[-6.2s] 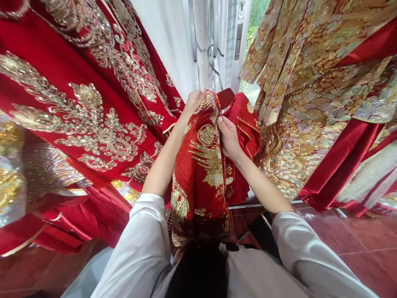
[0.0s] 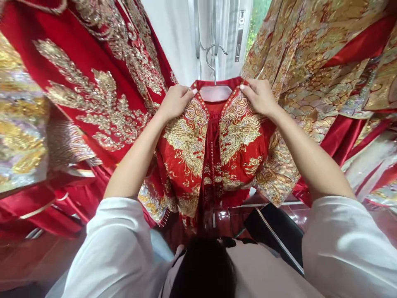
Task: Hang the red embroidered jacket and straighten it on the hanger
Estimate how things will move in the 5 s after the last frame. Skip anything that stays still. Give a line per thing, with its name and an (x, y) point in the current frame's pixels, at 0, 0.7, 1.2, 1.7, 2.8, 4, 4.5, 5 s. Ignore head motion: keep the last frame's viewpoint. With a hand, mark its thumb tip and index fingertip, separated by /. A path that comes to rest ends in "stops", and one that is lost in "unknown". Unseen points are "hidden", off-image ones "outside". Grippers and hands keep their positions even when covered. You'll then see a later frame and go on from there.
red jacket with gold embroidery: (212, 149) (216, 149) (216, 147) (216, 147) (218, 151) (216, 142) stops
left hand: (197, 92)/(190, 104) (184, 119)/(175, 115) (207, 170)/(189, 160) (200, 176)/(192, 172) (222, 201)/(224, 206) (195, 201)/(195, 203) unknown
right hand: (238, 88)/(239, 98) (258, 118)/(262, 112) unknown

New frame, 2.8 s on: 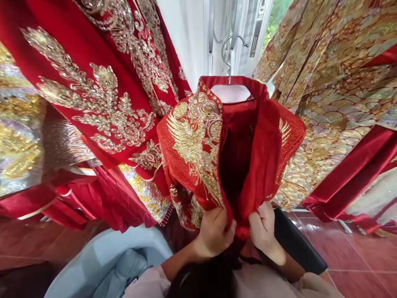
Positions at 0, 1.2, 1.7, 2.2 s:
red jacket with gold embroidery: (226, 157) (222, 143) stops
left hand: (227, 213)/(229, 219) (197, 205)/(196, 206) unknown
right hand: (248, 206)/(249, 218) (238, 213)/(240, 212) (225, 214)/(229, 208) (225, 213)/(227, 208)

